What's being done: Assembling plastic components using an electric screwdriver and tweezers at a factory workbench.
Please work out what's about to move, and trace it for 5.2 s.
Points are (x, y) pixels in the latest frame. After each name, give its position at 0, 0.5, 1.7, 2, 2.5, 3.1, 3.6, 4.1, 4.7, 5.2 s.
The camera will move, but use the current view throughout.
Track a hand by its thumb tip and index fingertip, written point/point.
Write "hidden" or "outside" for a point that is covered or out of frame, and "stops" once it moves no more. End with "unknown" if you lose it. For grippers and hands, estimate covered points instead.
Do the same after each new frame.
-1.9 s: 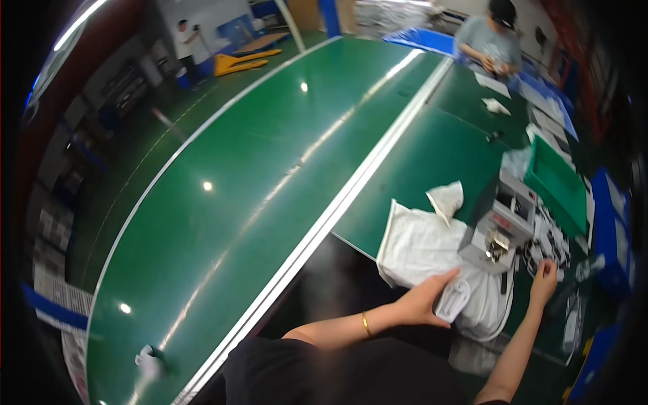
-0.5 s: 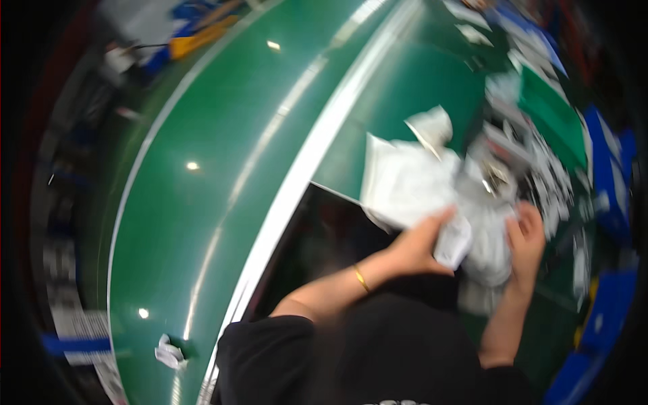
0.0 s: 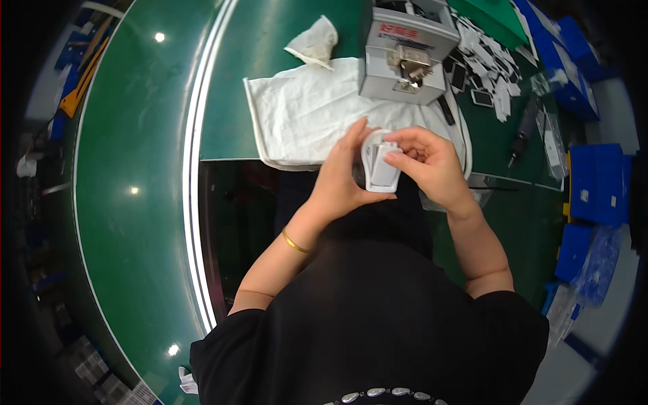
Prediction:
white plastic housing: (380, 162) (385, 170) (379, 186) (388, 178) (399, 161) (382, 159) (389, 152) stops
dark electric screwdriver: (525, 127) (525, 127) (525, 127) (525, 127) (525, 127) (527, 125) (580, 74) hidden (513, 9) (453, 21)
white battery cover: (385, 165) (394, 164) (389, 187) (396, 180) (406, 156) (385, 162) (386, 161) (389, 161) stops
left hand: (392, 198)/(363, 121) (392, 197)/(371, 123) (386, 178)/(361, 124) (395, 179)/(372, 126) (411, 185)/(403, 126) (392, 185)/(391, 134) (390, 188)/(400, 147) stops
right hand: (391, 161)/(388, 141) (398, 159)/(394, 136) (394, 181)/(390, 139) (402, 170)/(398, 135) (501, 105)/(510, 98) (516, 111)/(520, 110) (554, 90)/(550, 54) (461, 16)/outside (479, 47)/(486, 12) (443, 78)/(454, 31)

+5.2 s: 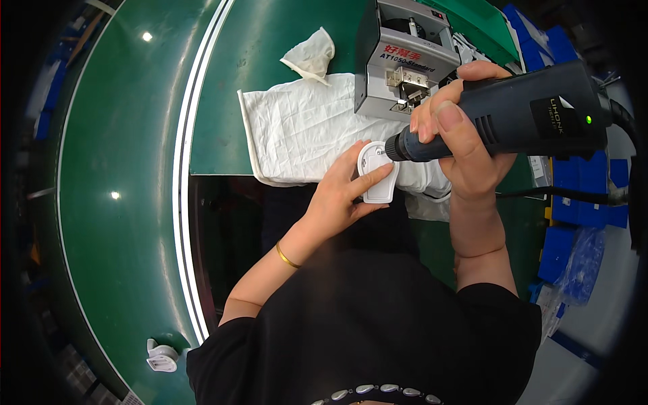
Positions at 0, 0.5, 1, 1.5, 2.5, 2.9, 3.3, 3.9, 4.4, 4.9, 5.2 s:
white plastic housing: (378, 172) (377, 171) (377, 174) (378, 173) (162, 86) (162, 65) stops
white plastic housing: (162, 356) (162, 356) (162, 356) (162, 356) (162, 356) (162, 356) (149, 289) (395, 188) (392, 200) (382, 209) (375, 187)
dark electric screwdriver: (503, 114) (468, 108) (477, 137) (524, 120) hidden hidden (505, 136) stops
left hand: (381, 205)/(393, 167) (382, 206)/(393, 166) (381, 205)/(391, 167) (378, 196)/(397, 185) (179, 95)/(161, 102) (132, 250)/(109, 254) (138, 285)/(127, 281) (379, 230)/(369, 174) (378, 237)/(375, 198) (386, 248)/(387, 177) (379, 219)/(369, 151)
right hand: (442, 109)/(457, 61) (421, 111)/(440, 68) (411, 105)/(425, 69) (517, 89)/(517, 91) (509, 109)/(515, 104) (440, 120)/(439, 104) (390, 162)/(386, 148) (427, 199)/(409, 144) (424, 208)/(398, 159) (399, 204)/(383, 173) (431, 181)/(427, 167)

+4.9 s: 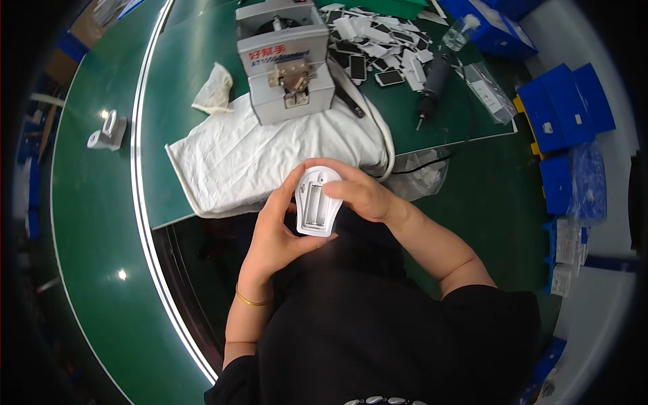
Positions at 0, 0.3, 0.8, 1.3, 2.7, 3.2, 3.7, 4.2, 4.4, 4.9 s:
white plastic housing: (318, 200) (299, 179) (210, 218) (221, 215) (240, 187) (253, 192) stops
small white wiping cloth: (215, 90) (215, 90) (211, 88) (252, 151) (277, 213) (278, 224) (279, 220) (283, 217) stops
left hand: (330, 238)/(302, 167) (313, 210)/(274, 149) (255, 225)/(196, 193) (264, 224)/(202, 194) (271, 199)/(221, 170) (277, 204)/(228, 177) (276, 202)/(226, 176) (278, 204)/(225, 176) stops
right hand: (324, 188)/(305, 166) (355, 154)/(348, 143) (221, 109)/(222, 107) (263, 163)/(262, 151) (278, 196)/(276, 191) (282, 213)/(279, 205) (285, 215)/(282, 207) (286, 207)/(284, 196) (285, 205)/(284, 195) (283, 207)/(282, 200)

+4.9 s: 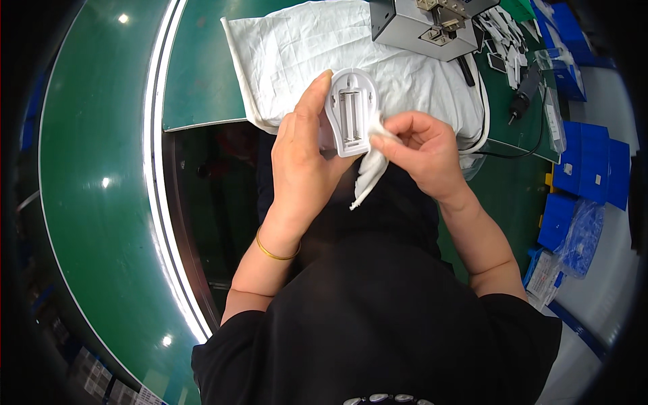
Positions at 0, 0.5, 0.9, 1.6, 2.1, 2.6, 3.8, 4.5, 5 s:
white plastic housing: (351, 112) (349, 114) (347, 115) (340, 115) (342, 121) (342, 112) (305, 119) (412, 122) (413, 124)
small white wiping cloth: (373, 162) (371, 161) (367, 161) (372, 151) (355, 152) (357, 143) outside stops
left hand: (359, 141)/(324, 78) (359, 144)/(320, 80) (360, 142)/(324, 79) (357, 145)/(315, 82) (346, 150)/(317, 87) (347, 141)/(319, 81) (344, 160)/(249, 75) (412, 159)/(394, 72) (413, 159)/(394, 71)
right hand: (375, 146)/(377, 137) (379, 152)/(380, 137) (371, 147)/(372, 136) (385, 134)/(385, 124) (360, 162)/(360, 153) (363, 146)/(361, 138) outside (490, 62)/(492, 60) (502, 58)/(502, 48)

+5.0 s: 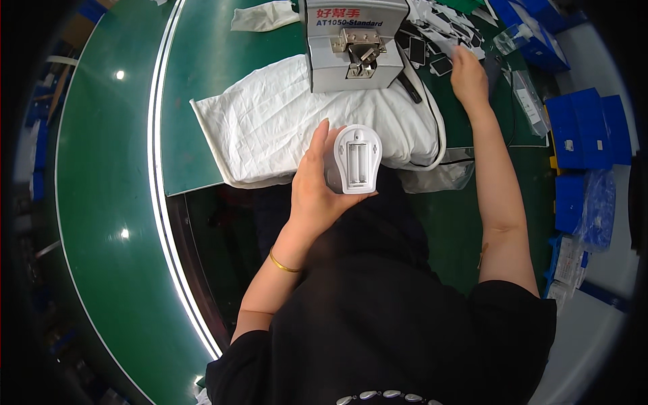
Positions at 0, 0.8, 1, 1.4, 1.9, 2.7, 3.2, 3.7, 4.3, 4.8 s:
white plastic housing: (356, 159) (351, 160) (352, 159) (358, 174) (364, 162) (352, 147) stops
dark electric screwdriver: (492, 69) (492, 69) (492, 69) (492, 69) (492, 69) (494, 45) outside outside (438, 16) (416, 13)
white battery cover: (457, 51) (358, 166) (355, 164) (363, 191) (364, 167) (353, 154) (356, 155) stops
left hand: (370, 189)/(323, 119) (367, 190)/(321, 120) (367, 190)/(324, 122) (361, 191)/(319, 126) (380, 198)/(333, 117) (367, 181)/(352, 122) (368, 186)/(370, 138) stops
right hand: (454, 57)/(451, 46) (362, 154)/(354, 135) (367, 149)/(355, 117) (370, 178)/(362, 129) (385, 144)/(381, 106) (505, 45)/(496, 8) outside outside (383, 39)/outside (375, 44)/outside

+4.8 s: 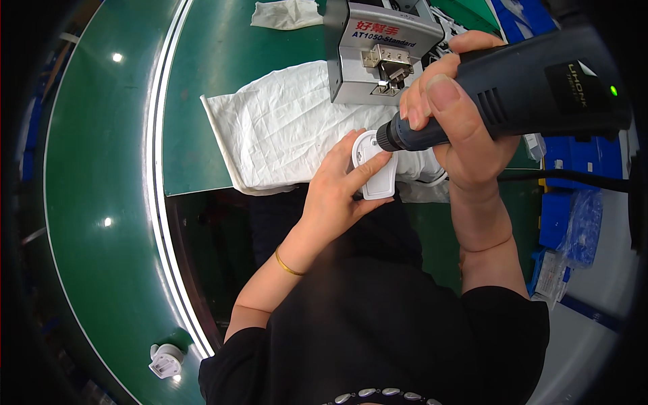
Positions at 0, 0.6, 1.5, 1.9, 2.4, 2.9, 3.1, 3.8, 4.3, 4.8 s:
white plastic housing: (375, 165) (374, 166) (194, 68) (123, 91) (127, 63) stops
white plastic housing: (166, 360) (166, 360) (166, 360) (166, 360) (148, 335) (187, 273) (340, 190) (353, 173) (353, 171) (359, 180)
dark electric screwdriver: (511, 91) (530, 90) (489, 104) (483, 98) (486, 105) (491, 100) stops
white battery cover: hidden hidden hidden hidden hidden (443, 85) (439, 84) (403, 136) (358, 172) (354, 186)
left hand: (379, 199)/(390, 154) (376, 200)/(388, 155) (189, 99)/(174, 90) (141, 104)/(124, 112) (166, 336)/(130, 308) (186, 240)/(150, 222) (341, 195)/(304, 178) (369, 189)/(336, 148) (375, 181)/(340, 149) (366, 190)/(339, 147)
right hand: (448, 88)/(457, 31) (440, 87)/(445, 33) (485, 88)/(486, 88) (479, 87)/(490, 82) (479, 90)/(490, 84) (455, 91)/(470, 77) (433, 93)/(445, 77) (417, 136)/(414, 107) (368, 161)/(362, 144) (363, 176)/(369, 131)

